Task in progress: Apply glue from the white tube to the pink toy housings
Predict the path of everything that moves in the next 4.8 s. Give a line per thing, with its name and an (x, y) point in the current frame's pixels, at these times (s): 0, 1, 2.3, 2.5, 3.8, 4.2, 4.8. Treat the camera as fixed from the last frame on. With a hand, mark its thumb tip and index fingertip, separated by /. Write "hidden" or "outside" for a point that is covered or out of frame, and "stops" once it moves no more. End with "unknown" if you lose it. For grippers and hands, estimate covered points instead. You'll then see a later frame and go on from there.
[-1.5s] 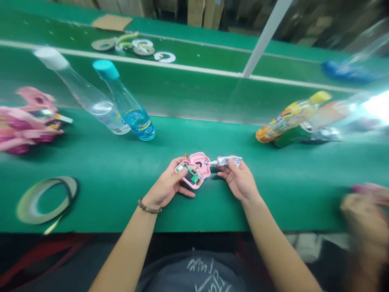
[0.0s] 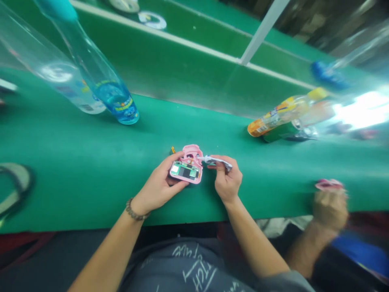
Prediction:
white glue tube: (216, 162) (202, 176) (194, 180) (214, 177) (205, 180) (207, 180) (209, 169)
left hand: (189, 184)/(186, 154) (189, 175)/(177, 148) (191, 178)/(179, 151) (191, 179)/(179, 151) (192, 180)/(179, 151) (192, 181)/(179, 152) (187, 178)/(177, 154)
right hand: (218, 163)/(215, 158) (200, 180)/(201, 172) (198, 182)/(194, 178) (212, 180)/(214, 172) (208, 183)/(204, 177) (210, 183)/(205, 177) (208, 168)/(207, 165)

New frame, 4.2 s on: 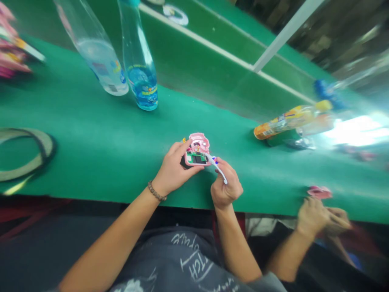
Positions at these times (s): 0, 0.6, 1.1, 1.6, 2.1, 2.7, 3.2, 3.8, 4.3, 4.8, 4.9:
white glue tube: (218, 169) (221, 158) (216, 158) (213, 162) (228, 163) (223, 163) (227, 161) (281, 184) (270, 174) (188, 164) (151, 158)
pink toy housing with circuit board: (197, 151) (201, 150) (204, 148) (203, 148) (202, 149) (201, 150) (201, 150) (259, 164) (240, 173) (214, 185) (214, 185)
left hand: (204, 168)/(194, 140) (199, 165)/(192, 142) (200, 165)/(195, 145) (200, 165)/(195, 146) (200, 164)/(195, 145) (200, 165)/(195, 146) (200, 165)/(195, 146) (253, 177)/(247, 158) (235, 184)/(235, 164) outside outside
right hand: (219, 172)/(217, 165) (222, 157)/(220, 154) (216, 159)/(212, 155) (215, 165)/(209, 159) (227, 164)/(225, 160) (222, 162)/(219, 159) (228, 163)/(224, 159) (286, 184)/(284, 183) (271, 177)/(279, 179) (190, 165)/(201, 159) (146, 154)/(154, 149)

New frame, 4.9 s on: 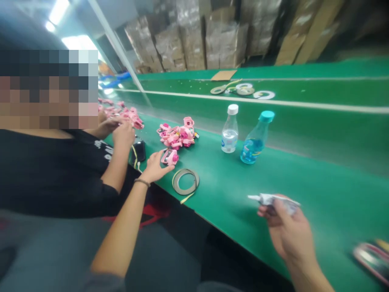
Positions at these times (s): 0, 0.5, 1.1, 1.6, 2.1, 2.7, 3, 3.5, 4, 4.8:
white glue tube: (275, 202) (177, 152) (194, 152) (293, 178) (381, 221) (380, 230) (368, 224) (388, 233) outside outside
pink toy housing with circuit board: (170, 157) (172, 160) (186, 160) (253, 183) (294, 201) (306, 198) (310, 200) (316, 207) (311, 211) (309, 209)
left hand: (174, 163)/(164, 151) (168, 148)/(169, 155) (176, 146)/(184, 149) (238, 164)/(262, 169) (293, 180)/(315, 187) (309, 187)/(322, 180) (312, 189)/(324, 183) (318, 193)/(338, 200) (314, 193)/(339, 194) (325, 197)/(331, 188)
right hand: (274, 198)/(275, 195) (179, 149)/(180, 148) (196, 150)/(197, 150) (294, 174)/(289, 175) outside (378, 234)/(378, 224) (366, 230)/(373, 218) (387, 240)/outside outside outside

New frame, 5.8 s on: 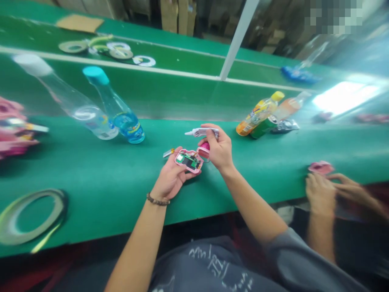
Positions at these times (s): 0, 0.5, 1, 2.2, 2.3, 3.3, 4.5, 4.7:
white glue tube: (204, 132) (204, 136) (207, 143) (202, 137) (201, 137) (211, 139) (212, 157) (210, 157)
left hand: (189, 164)/(184, 148) (183, 157)/(185, 146) (181, 156)/(187, 151) (178, 151)/(188, 148) (180, 151)/(188, 148) (182, 149)/(194, 145) (181, 155)/(185, 149) (181, 155)/(184, 148)
right hand: (207, 129)/(202, 127) (210, 131)/(205, 130) (212, 139)/(206, 136) (206, 133)/(202, 132) (206, 133)/(201, 132) (218, 138)/(215, 136) (215, 158)/(213, 154) (214, 158)/(211, 155)

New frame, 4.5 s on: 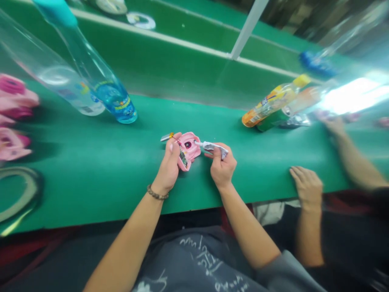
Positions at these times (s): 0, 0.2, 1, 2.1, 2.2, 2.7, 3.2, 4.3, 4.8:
white glue tube: (212, 148) (210, 148) (210, 150) (200, 156) (200, 156) (198, 158) (197, 158) (209, 166) (203, 170)
left hand: (177, 142)/(182, 135) (177, 142)/(181, 135) (175, 142)/(180, 135) (179, 144)/(182, 138) (182, 144)/(183, 138) (181, 144)/(184, 137) (182, 144)/(185, 136) (186, 146)/(185, 134) (186, 149)/(187, 136)
right hand: (215, 149)/(213, 144) (214, 149)/(211, 145) (215, 154)/(212, 147) (204, 159)/(200, 151) (204, 160)/(200, 151) (202, 164)/(201, 153) (202, 164)/(201, 155) (210, 171)/(208, 163) (207, 176)/(206, 166)

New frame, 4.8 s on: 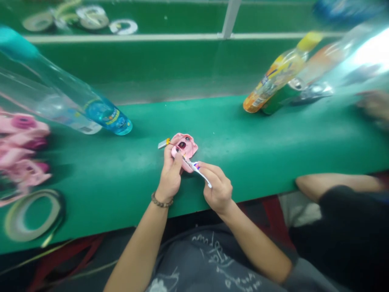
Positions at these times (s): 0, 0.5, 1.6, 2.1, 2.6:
white glue tube: (199, 172) (199, 170) (187, 161) (192, 165) (193, 175)
pink toy housing with circuit board: (184, 151) hidden (179, 155) stops
right hand: (207, 177)/(199, 169) (207, 177)/(201, 168) (190, 164)/(185, 158) (196, 169)/(189, 163) (196, 178)/(190, 171)

